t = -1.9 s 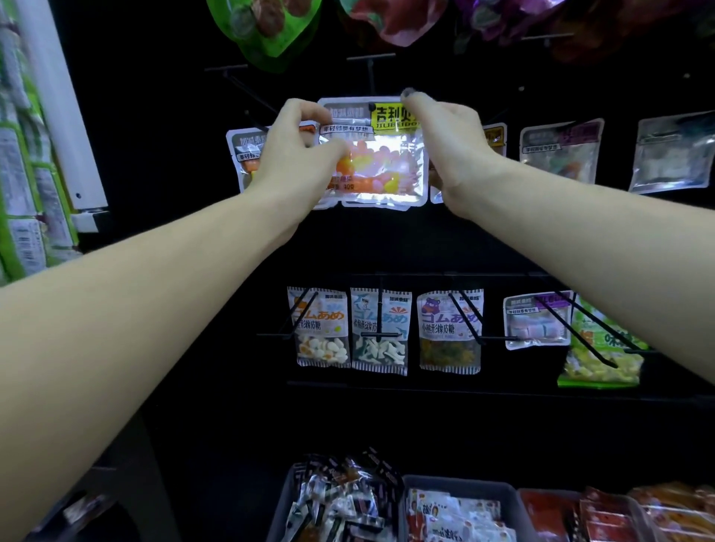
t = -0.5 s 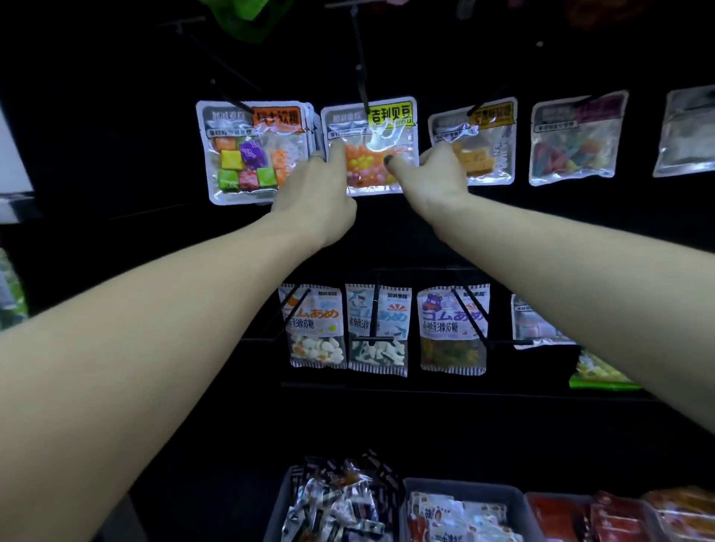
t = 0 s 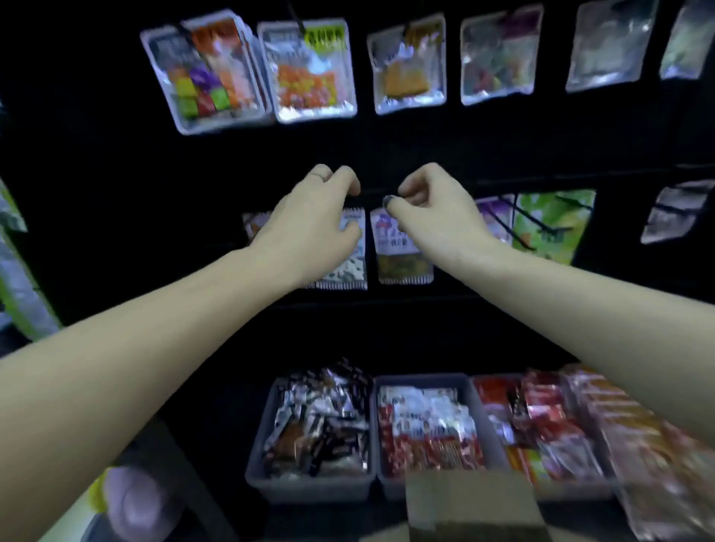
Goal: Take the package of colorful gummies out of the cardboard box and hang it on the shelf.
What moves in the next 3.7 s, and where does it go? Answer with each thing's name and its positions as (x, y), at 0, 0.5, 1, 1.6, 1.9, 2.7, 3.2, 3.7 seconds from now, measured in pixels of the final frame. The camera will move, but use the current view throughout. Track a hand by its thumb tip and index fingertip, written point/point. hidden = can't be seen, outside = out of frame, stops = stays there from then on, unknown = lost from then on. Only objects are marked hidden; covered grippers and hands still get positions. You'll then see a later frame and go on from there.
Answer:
jelly bean pouch with yellow label: hidden outside outside outside outside (490, 497) (440, 314) (379, 102)
jelly bean pouch with yellow label: hidden hidden hidden hidden hidden hidden (378, 337) (291, 169)
left hand: (352, 220)/(353, 195) (440, 540)/(444, 529) outside outside outside (444, 468)/(438, 449) (351, 307)/(348, 316) (279, 152)/(262, 151)
right hand: (390, 192)/(402, 191) (484, 536)/(483, 522) outside outside outside (485, 506)/(471, 483) (435, 316)/(423, 303) (372, 120)/(374, 109)

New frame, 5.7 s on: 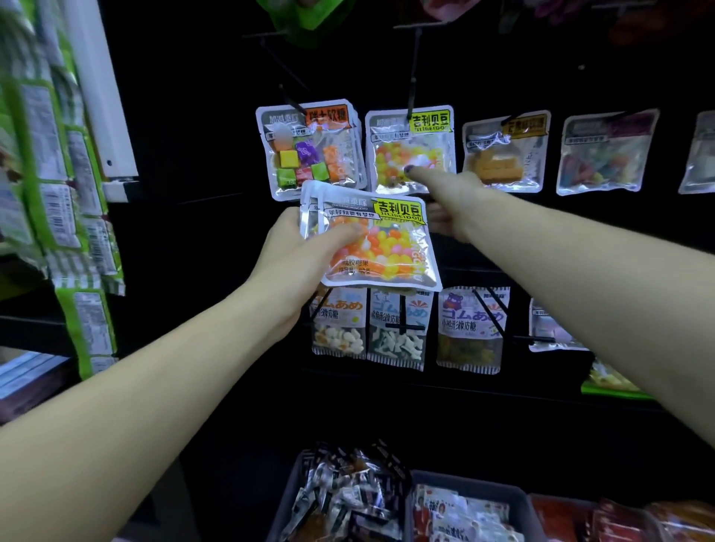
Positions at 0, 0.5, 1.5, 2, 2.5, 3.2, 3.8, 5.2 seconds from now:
jelly bean pouch with yellow label: (377, 238) (386, 220) (408, 133) (406, 149) (408, 150) (419, 134) hidden hidden
jelly bean pouch with yellow label: hidden hidden (360, 239) (356, 257) (348, 255) (395, 212) (415, 130) (408, 135)
jelly bean pouch with yellow label: hidden hidden hidden hidden hidden (324, 245) (349, 238) (360, 196)
left hand: (370, 228)/(343, 224) (381, 188)/(334, 196) (339, 195)/(325, 229) (332, 224)/(326, 245) (324, 225)/(324, 241) (318, 202)/(316, 214) (320, 213)/(325, 223) (343, 138)/(308, 170)
right hand: (406, 170)/(423, 190) (401, 224)/(410, 233) (424, 143)/(441, 136) (415, 147)/(439, 159) (418, 166)/(439, 180) (407, 233)/(404, 219) (417, 153)/(422, 129) (413, 147)/(425, 142)

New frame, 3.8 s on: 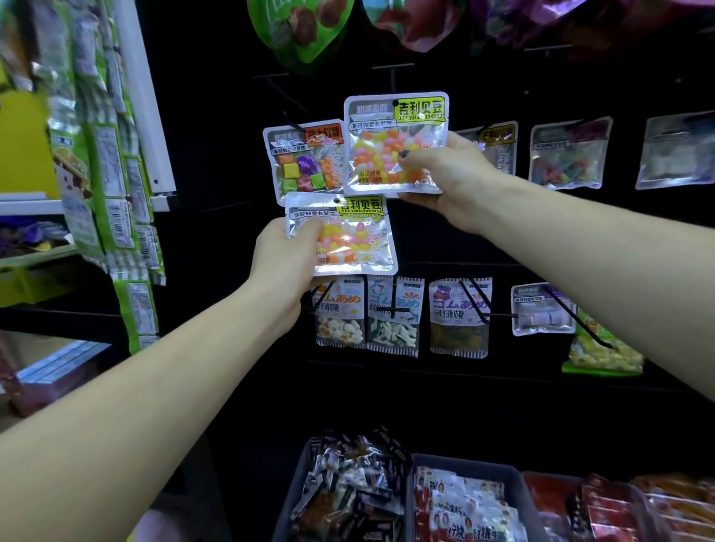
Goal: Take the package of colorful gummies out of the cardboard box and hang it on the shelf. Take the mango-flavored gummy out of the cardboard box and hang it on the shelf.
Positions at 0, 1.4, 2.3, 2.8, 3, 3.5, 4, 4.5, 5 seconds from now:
jelly bean pouch with yellow label: (343, 235) (352, 200) (349, 201) (378, 152) (385, 139) (390, 143) (394, 147) (392, 160) (400, 163)
left hand: (319, 215)/(324, 224) (336, 153)/(308, 179) (347, 183)/(333, 196) (368, 144)/(358, 151) (376, 134)/(366, 150) (380, 142)/(373, 151) (387, 135)/(366, 151) (364, 173)/(343, 169) (374, 215)/(362, 218)
right hand: (398, 163)/(401, 143) (394, 158)/(405, 153) (404, 175)/(446, 179) (400, 159)/(424, 160) (411, 151)/(430, 147) (413, 154)/(426, 157) (416, 159)/(421, 158) (410, 170)/(426, 176) (425, 221)/(446, 215)

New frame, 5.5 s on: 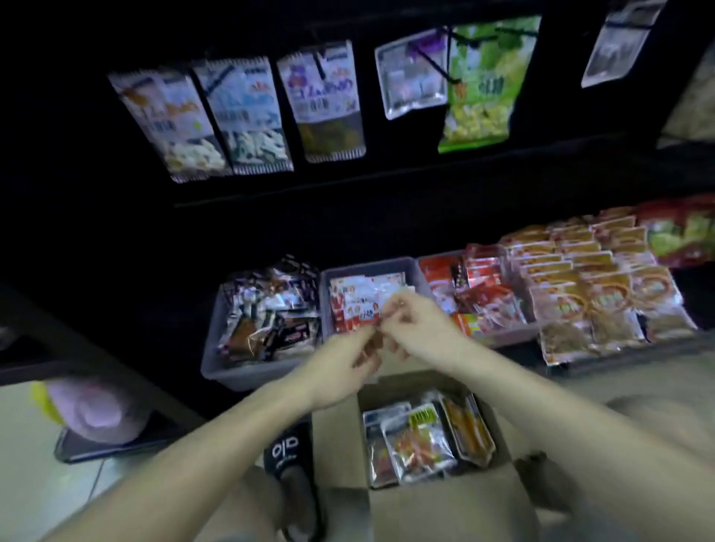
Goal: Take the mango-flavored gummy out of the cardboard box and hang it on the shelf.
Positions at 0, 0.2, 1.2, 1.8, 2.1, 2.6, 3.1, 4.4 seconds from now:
jelly bean pouch with yellow label: (418, 443) (418, 443) (403, 427) (363, 399) (352, 398) (353, 395) (354, 395) hidden
gummy worm pouch with pink label: (380, 449) (380, 449) hidden (401, 455) (398, 459) (399, 459) (397, 455) (398, 377)
left hand: (375, 353)/(380, 344) (384, 410)/(385, 401) (405, 463)/(389, 399) (354, 409)/(359, 389) (344, 406)/(345, 390) (342, 408)/(341, 390) (341, 408)/(341, 379) (391, 353)/(387, 341)
right hand: (384, 326)/(381, 321) (417, 403)/(418, 393) (414, 444)/(409, 415) (412, 453)/(411, 416) (392, 464)/(406, 414) (403, 455)/(402, 433) (390, 451)/(387, 406) (393, 345)/(398, 308)

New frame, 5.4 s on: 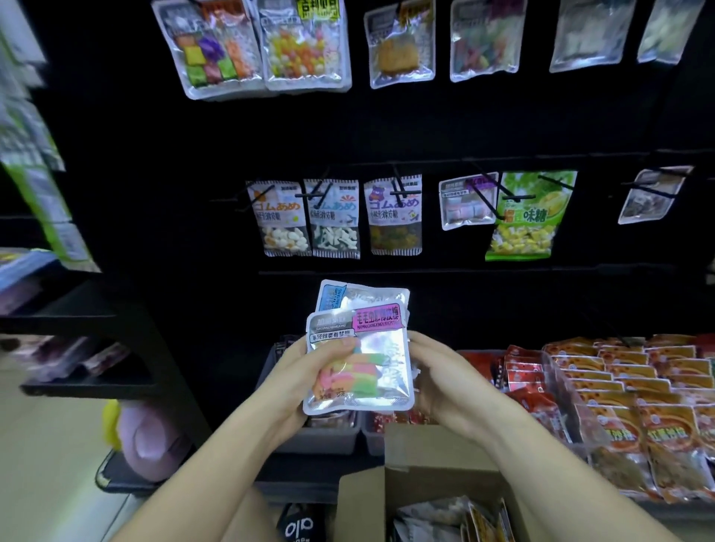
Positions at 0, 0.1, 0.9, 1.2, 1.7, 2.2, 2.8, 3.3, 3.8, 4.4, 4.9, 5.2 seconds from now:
jelly bean pouch with yellow label: hidden hidden (330, 64) (278, 5) (285, 17) (298, 34) (302, 43) stops
gummy worm pouch with pink label: (359, 359) (349, 353) (231, 178) (232, 136) (241, 144) (247, 147) (275, 147) (372, 163) (509, 115) outside (536, 2) (514, 19)
white candy pouch with blue label: (362, 297) (354, 289) (211, 101) (190, 61) (210, 76) (218, 80) (248, 84) (344, 104) (426, 128) (454, 99) (463, 96) (459, 122)
white candy pouch with blue label: hidden hidden hidden hidden hidden hidden hidden hidden (413, 180) (436, 153) (445, 150) (440, 168)
left hand: (361, 344)/(359, 336) (350, 337)/(348, 329) (222, 161)/(221, 153) (224, 110)/(214, 104) (236, 125)/(228, 119) (244, 124)/(237, 121) (272, 125)/(264, 124) (360, 135)/(363, 144) (418, 114)/(416, 132) (437, 81)/(435, 96) (450, 78)/(445, 89) (448, 103)/(445, 115)
right hand: (396, 346)/(374, 344) (394, 345)/(375, 343) (340, 71)/(335, 66) (285, 12)/(281, 3) (293, 21)/(289, 14) (296, 35)/(317, 42) (322, 68)/(348, 99) (375, 163)/(374, 169) (510, 123)/(519, 111) outside (549, 8)/(549, 6) (522, 24)/(532, 34)

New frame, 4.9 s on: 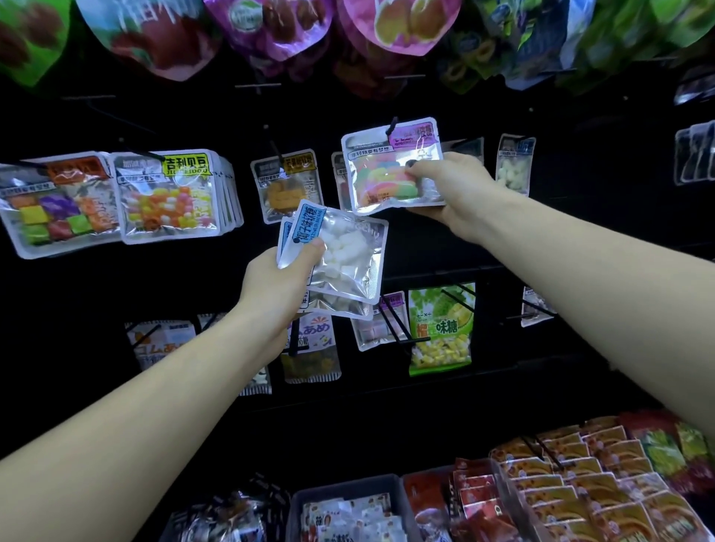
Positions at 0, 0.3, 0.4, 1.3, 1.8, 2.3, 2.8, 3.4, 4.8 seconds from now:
gummy worm pouch with pink label: (393, 167) (383, 173) (377, 175) stops
white candy pouch with blue label: (337, 250) (341, 270) (343, 269) (388, 251) (502, 248) (541, 257) (572, 161) (533, 145) (465, 162)
white candy pouch with blue label: (326, 304) (327, 317) (329, 315) (371, 300) (444, 274) (478, 223) (454, 242) (460, 242) (442, 251)
left hand: (320, 236)/(318, 244) (326, 255)/(327, 262) (326, 254)/(328, 261) (372, 233)/(373, 243) (479, 234)/(476, 238) (518, 232)/(502, 230) (448, 205)/(447, 231) (455, 205)/(454, 220) (435, 220)/(435, 240)
right hand: (405, 172)/(406, 169) (389, 178)/(401, 183) (384, 181)/(399, 185) (432, 210)/(430, 233) (522, 250)/(536, 247) (552, 266)/(536, 258) (570, 176)/(574, 165) (538, 157)/(537, 148) (478, 186)/(501, 192)

